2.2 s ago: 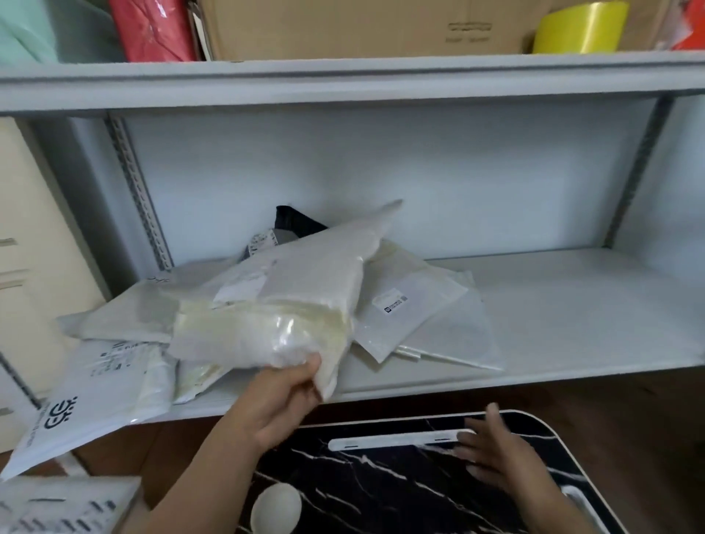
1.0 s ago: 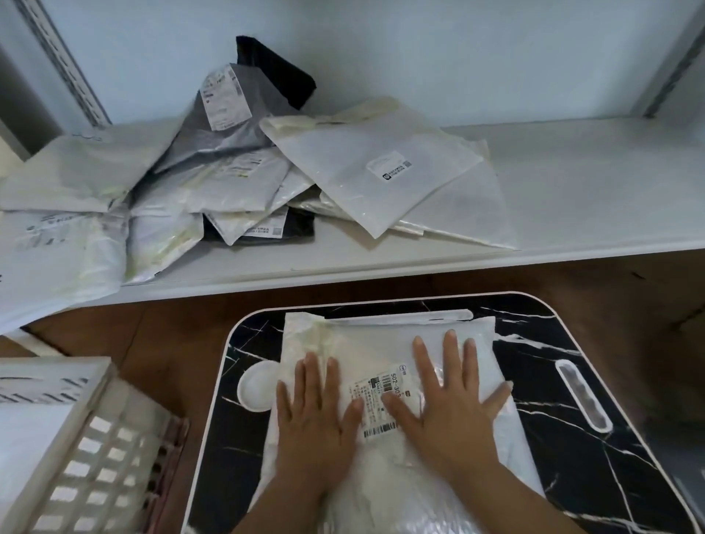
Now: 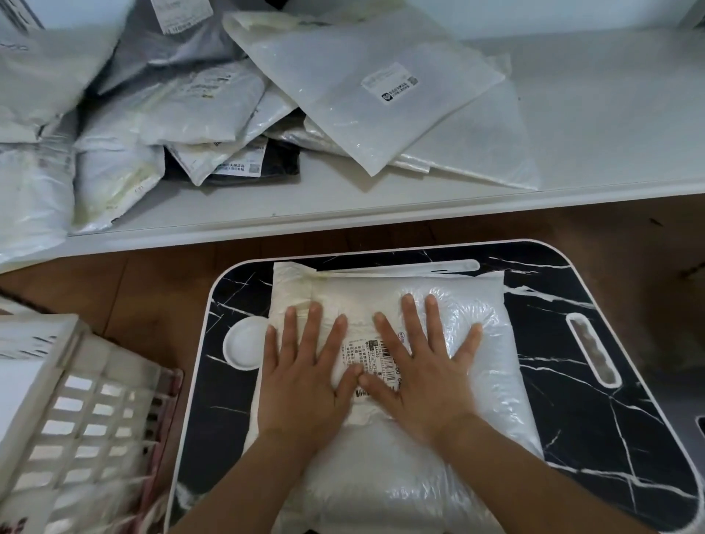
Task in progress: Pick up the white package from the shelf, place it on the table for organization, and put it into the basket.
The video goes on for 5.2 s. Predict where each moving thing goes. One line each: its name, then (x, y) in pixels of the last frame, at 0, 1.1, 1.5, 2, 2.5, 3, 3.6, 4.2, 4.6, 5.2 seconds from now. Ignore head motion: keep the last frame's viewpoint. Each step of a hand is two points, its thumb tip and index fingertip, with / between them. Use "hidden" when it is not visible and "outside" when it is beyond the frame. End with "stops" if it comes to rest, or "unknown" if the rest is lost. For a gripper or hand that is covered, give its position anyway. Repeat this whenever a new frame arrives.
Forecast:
white bubble mailer with shipping label: (391, 391) (389, 391) (391, 390) (389, 387) (390, 379) (386, 382) (390, 400) (387, 410) (386, 407) (386, 384)
left hand: (354, 362)/(338, 317) (356, 365)/(337, 323) (356, 365)/(338, 325) (376, 334)/(364, 301) (391, 334)/(379, 291) (383, 336)/(376, 296) (367, 434)/(350, 384) (366, 441)/(349, 385) (359, 395)/(348, 365) (368, 366)/(360, 328)
right hand: (361, 368)/(380, 316) (361, 373)/(375, 317) (360, 375)/(376, 318) (387, 338)/(396, 295) (397, 340)/(414, 293) (395, 337)/(418, 289) (378, 442)/(395, 387) (415, 525)/(427, 450) (388, 371)/(401, 321) (377, 364)/(390, 329)

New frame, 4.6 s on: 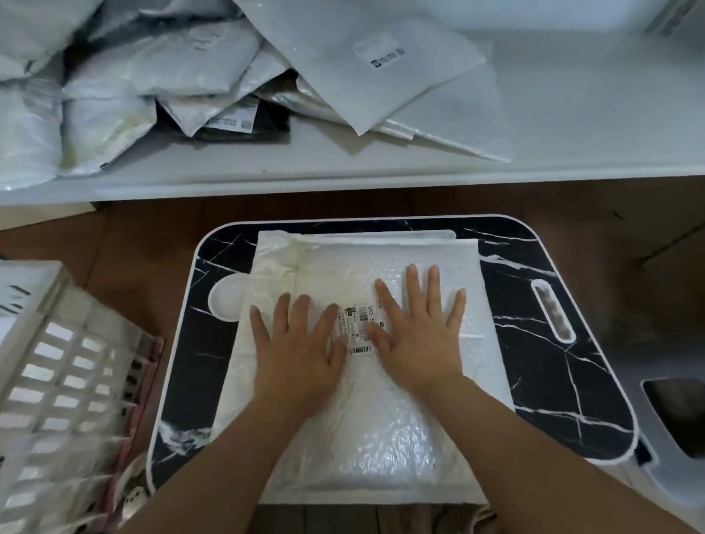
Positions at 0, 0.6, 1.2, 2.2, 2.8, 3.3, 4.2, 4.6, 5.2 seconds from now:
white bubble mailer with shipping label: (366, 352) (368, 320) (374, 341) (357, 352) (385, 369) (389, 346) (367, 405) hidden outside
left hand: (341, 340)/(331, 317) (350, 318)/(343, 286) (351, 316)/(346, 276) (341, 372)/(329, 333) (371, 400)/(374, 403) (336, 372)/(325, 323) (264, 330)/(250, 327) outside outside
right hand: (369, 317)/(382, 275) (358, 316)/(372, 288) (365, 414)/(384, 325) (416, 427)/(472, 346) (377, 365)/(393, 316) (380, 389)/(391, 338) (463, 327)/(476, 342) (193, 244)/(227, 225) outside

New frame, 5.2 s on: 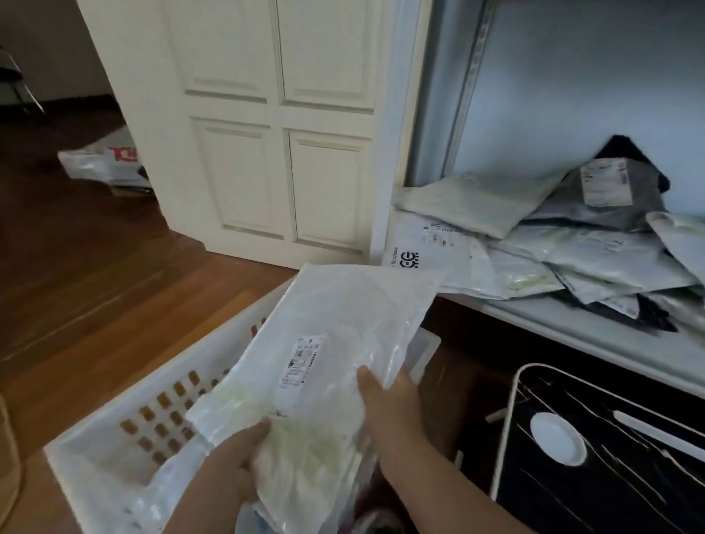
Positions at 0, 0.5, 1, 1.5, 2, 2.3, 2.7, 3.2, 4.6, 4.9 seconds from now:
white bubble mailer with shipping label: (319, 374) (267, 439) (258, 453) (331, 396) hidden hidden hidden hidden hidden hidden
white bookstore mailer with Chinese lettering: (685, 240) (685, 240) (685, 240) (685, 240) (685, 240) outside (684, 477) outside outside outside
left hand: (277, 427)/(280, 442) (246, 442)/(238, 389) outside/(259, 519) (510, 352)/(503, 344) outside outside outside outside/(647, 484) (678, 525)/(651, 487) (658, 501)/(625, 457)
right hand: (361, 369)/(370, 358) (346, 415)/(357, 382) (347, 412)/(354, 385) (552, 400)/(558, 380) outside outside outside outside (675, 532)/(672, 493) (673, 493)/(655, 471)

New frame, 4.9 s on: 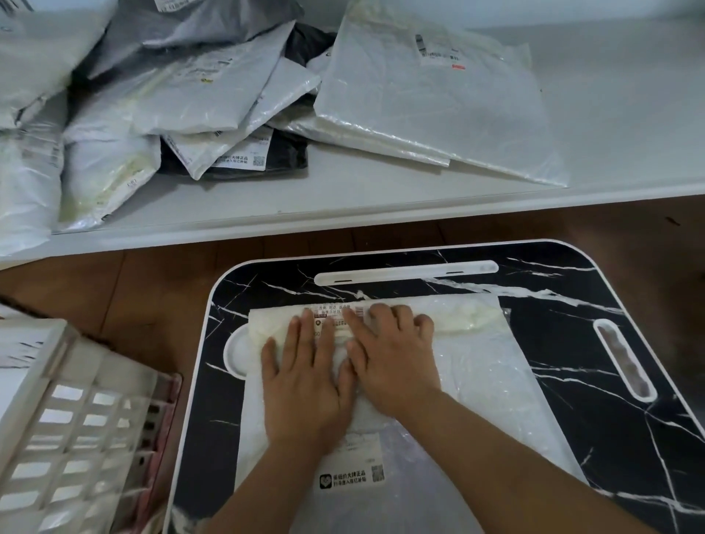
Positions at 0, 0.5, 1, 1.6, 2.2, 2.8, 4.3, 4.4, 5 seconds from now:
white bookstore mailer with Chinese lettering: (397, 413) (383, 406) (391, 414) (409, 401) (405, 397) (403, 383) (413, 450) (409, 467) hidden
left hand: (344, 358)/(326, 323) (342, 355)/(300, 323) (344, 353)/(311, 310) (383, 402)/(371, 353) (379, 405)/(369, 356) (381, 404)/(361, 358) (334, 436)/(317, 390) (330, 438)/(323, 402) unknown
right hand: (354, 342)/(352, 320) (376, 344)/(394, 291) (409, 422)/(451, 352) (389, 417)/(417, 365) (400, 412)/(416, 364) (428, 334)/(445, 289) outside/(449, 452) outside/(442, 483) unknown

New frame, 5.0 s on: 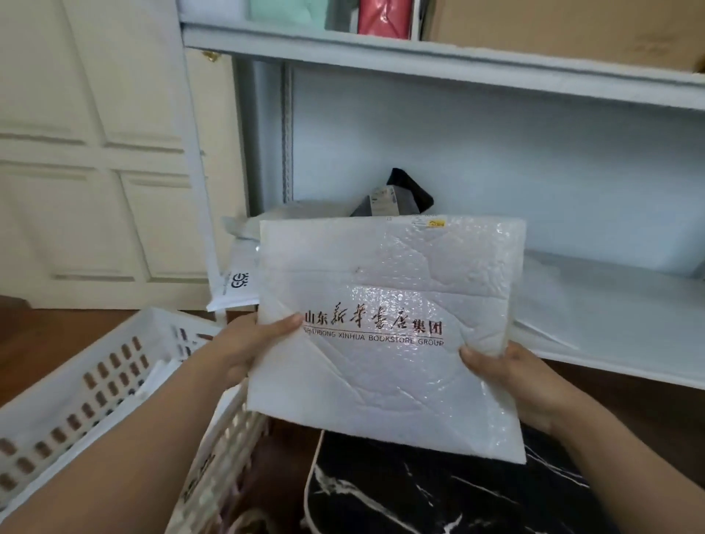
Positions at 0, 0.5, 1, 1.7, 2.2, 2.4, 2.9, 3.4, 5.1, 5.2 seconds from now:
white bookstore mailer with Chinese lettering: (388, 330) (133, 385) (137, 442) (151, 437) (179, 394) (266, 386) stops
off-white package marked 27-19: (292, 211) (292, 211) (292, 211) (292, 211) (292, 211) (292, 211) (292, 211) (293, 225) hidden (426, 389)
white mailer with round black logo: (237, 277) (237, 277) (237, 277) (237, 277) (237, 277) (237, 277) (237, 277) (237, 277) (237, 277) (218, 391)
left hand: (308, 323)/(296, 318) (78, 457)/(83, 460) (108, 512)/(119, 516) (203, 480)/(190, 429) (213, 368)/(201, 356) (260, 329)/(256, 337) (386, 279)/(379, 269) (322, 229)/(314, 236) (303, 395)/(303, 375) (275, 363)/(280, 317)
right hand: (452, 352)/(442, 344) (248, 358)/(259, 343) (216, 400)/(228, 385) (215, 417)/(224, 365) (233, 405)/(242, 364) (305, 381)/(318, 352) (464, 331)/(475, 351) (438, 312)/(441, 320) unknown

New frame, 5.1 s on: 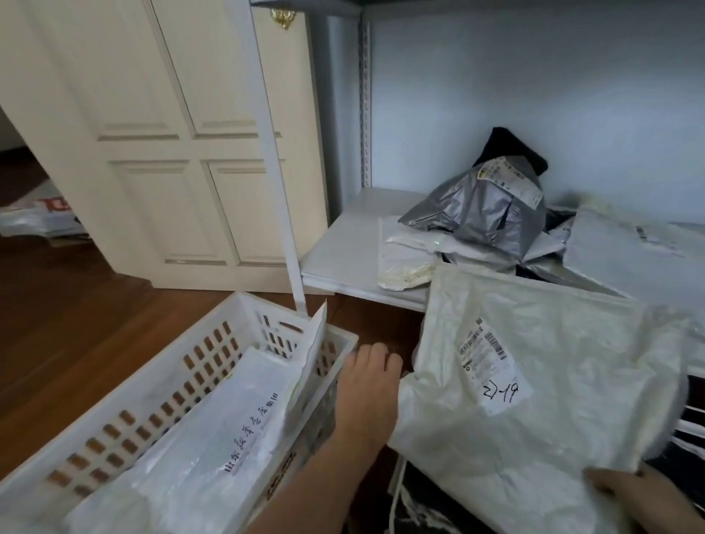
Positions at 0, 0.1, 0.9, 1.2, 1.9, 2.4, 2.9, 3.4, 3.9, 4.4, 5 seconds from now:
off-white package marked 27-19: hidden (534, 400) (499, 451) (515, 439) (515, 439) (489, 485) (560, 528) (563, 522) outside outside (525, 486)
white mailer with round black logo: (300, 369) (300, 380) (581, 183) outside (637, 270) (625, 277) stops
left hand: (390, 408)/(389, 385) (357, 368)/(361, 316) (507, 201)/(530, 172) outside (595, 321)/(615, 315) (460, 380)/(429, 371) (479, 433)/(488, 455) (511, 494)/(506, 462) (506, 531)/(493, 507) (483, 483)/(476, 476) (457, 409)/(450, 412)

